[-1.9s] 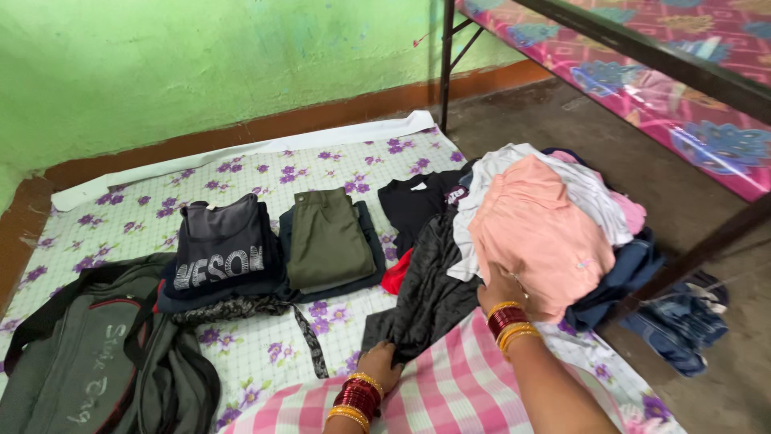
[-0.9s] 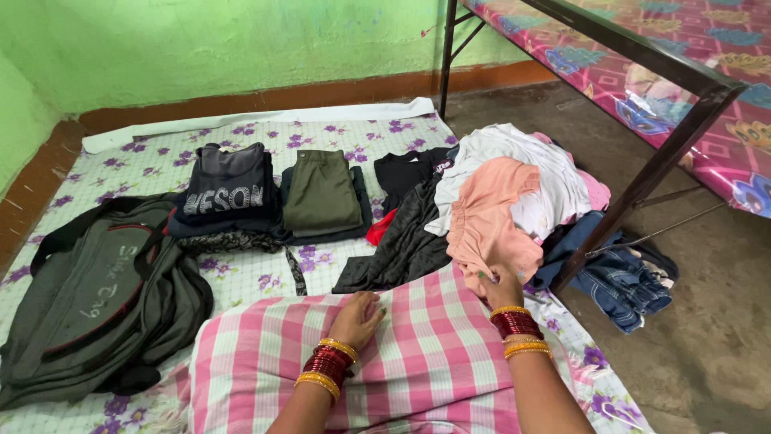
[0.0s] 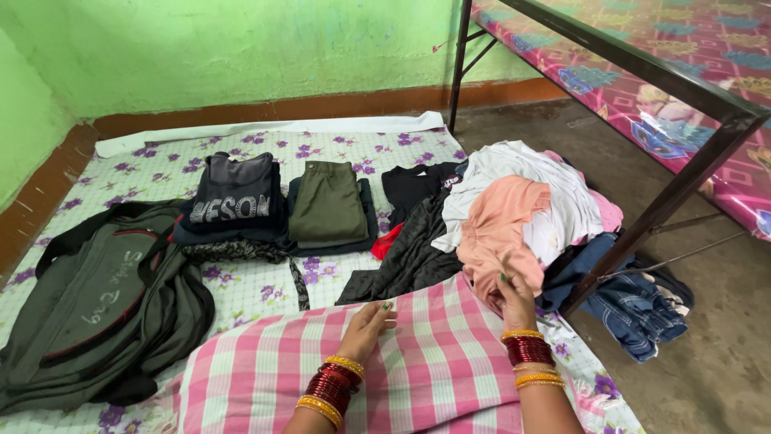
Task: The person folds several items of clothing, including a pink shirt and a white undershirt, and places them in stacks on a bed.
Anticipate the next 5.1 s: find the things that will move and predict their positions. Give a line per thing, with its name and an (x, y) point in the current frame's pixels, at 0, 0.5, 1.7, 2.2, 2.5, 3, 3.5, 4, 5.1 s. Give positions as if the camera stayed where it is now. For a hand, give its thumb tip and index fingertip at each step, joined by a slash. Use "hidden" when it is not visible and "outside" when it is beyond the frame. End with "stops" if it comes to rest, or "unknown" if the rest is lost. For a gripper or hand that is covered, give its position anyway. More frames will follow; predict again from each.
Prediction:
peach shorts: (500, 237) (405, 286) (406, 268) (379, 243) (372, 239) (357, 247) (368, 246) (373, 257) (364, 258)
left hand: (386, 307)/(392, 307) (366, 261)/(398, 261) (376, 267)/(381, 225) (333, 230)/(314, 220) (294, 218)/(288, 199) (312, 226)/(315, 215) (306, 213)/(307, 206) (325, 228)/(327, 219) (359, 238)/(357, 211)
right hand: (499, 276)/(495, 271) (397, 340)/(387, 330) (388, 212)/(390, 202) (428, 185)/(423, 169) (443, 170)/(435, 154) (447, 196)/(442, 189) (440, 208)/(422, 191) (427, 208)/(423, 207) (389, 219)/(385, 208)

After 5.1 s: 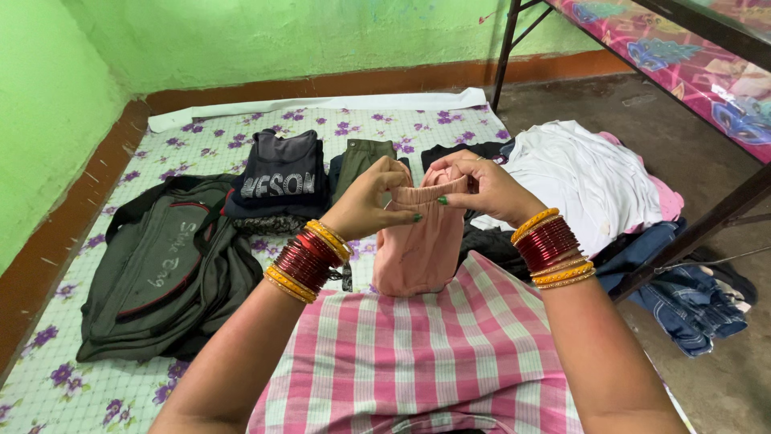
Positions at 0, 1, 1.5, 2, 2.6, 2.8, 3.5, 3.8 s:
peach shorts: (419, 241) (420, 252) (427, 225) (417, 193) (406, 264) (401, 258) (393, 264) (412, 268)
left hand: (415, 221)/(413, 194) (416, 203)/(446, 171) (390, 186)/(390, 172) (373, 252)/(434, 266) (361, 232)/(409, 217) (370, 233)/(411, 216) (365, 256)/(386, 228) (369, 261)/(388, 231)
right hand: (445, 202)/(441, 191) (427, 222)/(408, 177) (427, 176)/(415, 149) (428, 159)/(423, 134) (443, 346)/(426, 316) (435, 323)/(416, 288) (380, 264)/(387, 214) (370, 278)/(377, 231)

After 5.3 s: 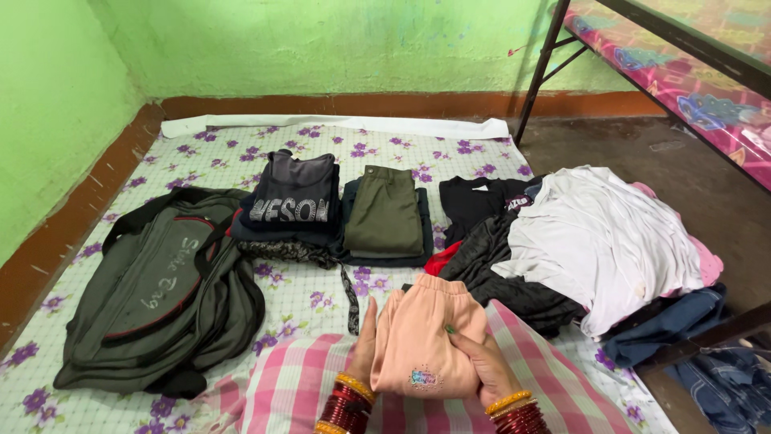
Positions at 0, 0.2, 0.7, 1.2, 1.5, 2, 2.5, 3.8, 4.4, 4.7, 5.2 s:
peach shorts: (428, 338) (429, 330) (418, 281) (394, 211) (383, 182) (379, 194) (386, 203) stops
black patterned shorts: (500, 277) (500, 277) (500, 277) (500, 277) (500, 277) (500, 277) (500, 277) (480, 283) (485, 340) (450, 348) (446, 349)
left hand: (377, 296)/(420, 295) (381, 305)/(408, 310) (395, 278)/(404, 264) (365, 232)/(369, 215) (363, 227)/(346, 199) (377, 242)/(372, 211) (372, 253)/(367, 216) (461, 315)/(467, 314) (426, 320)/(457, 340) (418, 306)/(431, 300) (452, 328)/(465, 286)
right hand: (452, 331)/(450, 318) (454, 326)/(452, 313) (440, 281)/(435, 277) (415, 216)/(413, 210) (404, 192)/(401, 187) (401, 203)/(419, 188) (387, 228)/(389, 206) (483, 259)/(494, 262) (502, 284)/(496, 260) (425, 367)/(411, 341) (483, 349)/(493, 307)

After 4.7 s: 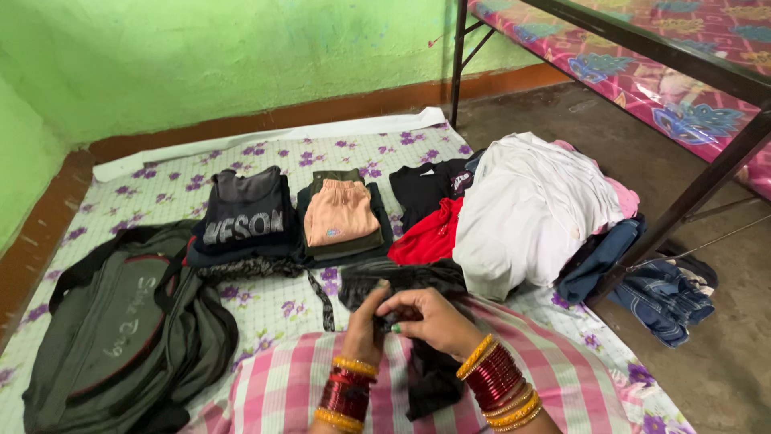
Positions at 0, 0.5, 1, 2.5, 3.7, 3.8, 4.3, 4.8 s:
black patterned shorts: (416, 316) (408, 315) (409, 265) (378, 258) (375, 241) (377, 241) (370, 289) (371, 306)
left hand: (380, 286)/(391, 279) (402, 287)/(407, 252) (372, 227)/(362, 205) (341, 218)/(345, 205) (288, 224)/(289, 202) (288, 215)/(289, 197) (298, 228)/(301, 219) (378, 258)/(383, 241)
right hand: (394, 333)/(378, 315) (435, 303)/(435, 266) (457, 198)/(453, 182) (417, 210)/(411, 198) (459, 153)/(445, 137) (472, 152)/(458, 138) (445, 147)/(433, 146) (386, 216)/(371, 218)

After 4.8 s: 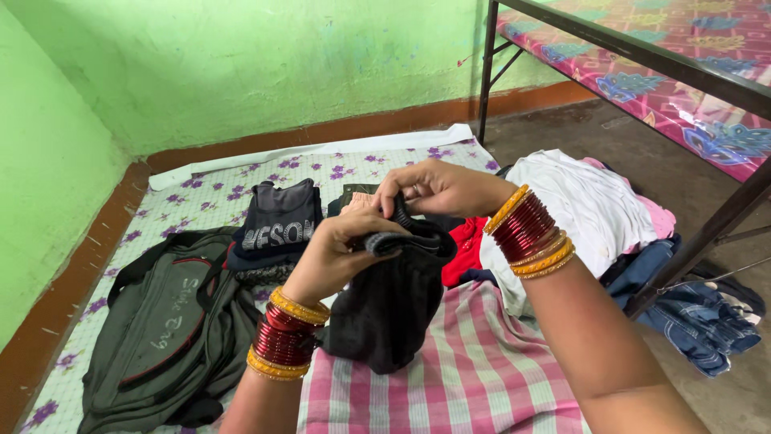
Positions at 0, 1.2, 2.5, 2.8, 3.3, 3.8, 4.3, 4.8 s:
black patterned shorts: (388, 295) (374, 288) (428, 211) (424, 219) (422, 223) (418, 225) (404, 240) (427, 199)
left hand: (396, 252)/(401, 236) (365, 229)/(353, 217) (382, 262)/(383, 237) (380, 263)/(379, 242) (382, 274)/(374, 255) (390, 260)/(384, 235) (376, 264)/(372, 253) (431, 277)/(423, 248)
right hand: (404, 215)/(390, 215) (423, 261)/(411, 233) (457, 121)/(456, 106) (447, 129)/(448, 115) (418, 143)/(416, 127) (419, 153)/(411, 134) (464, 143)/(450, 128) (467, 142)/(467, 123)

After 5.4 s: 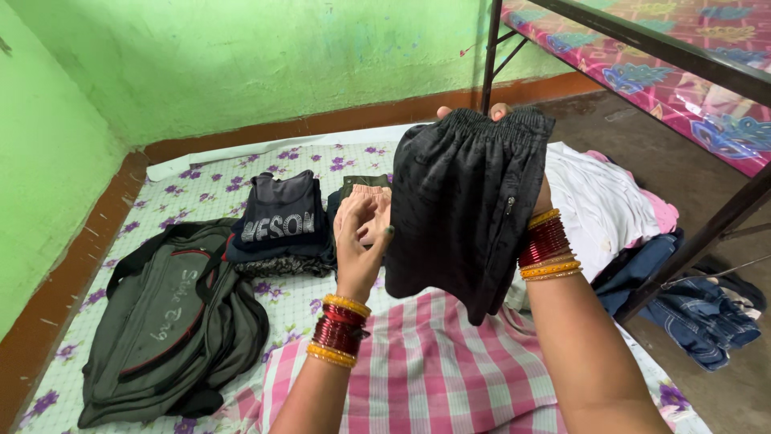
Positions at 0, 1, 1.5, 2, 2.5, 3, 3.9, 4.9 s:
black patterned shorts: (464, 211) (446, 220) (415, 241) (417, 279) (414, 275) (422, 278) (409, 258) (476, 269)
left hand: (384, 226)/(368, 202) (421, 252)/(417, 240) (430, 257)/(434, 242) (359, 241)/(381, 231) (350, 219)/(384, 212) (372, 234)/(391, 237) (376, 232)/(391, 223) (451, 300)/(461, 302)
right hand: (503, 118)/(477, 108) (474, 136)/(458, 130) (391, 173)/(387, 150) (453, 194)/(445, 206) (444, 220)/(435, 225) (457, 218)/(452, 224) (493, 252)/(474, 251) (493, 266)/(455, 262)

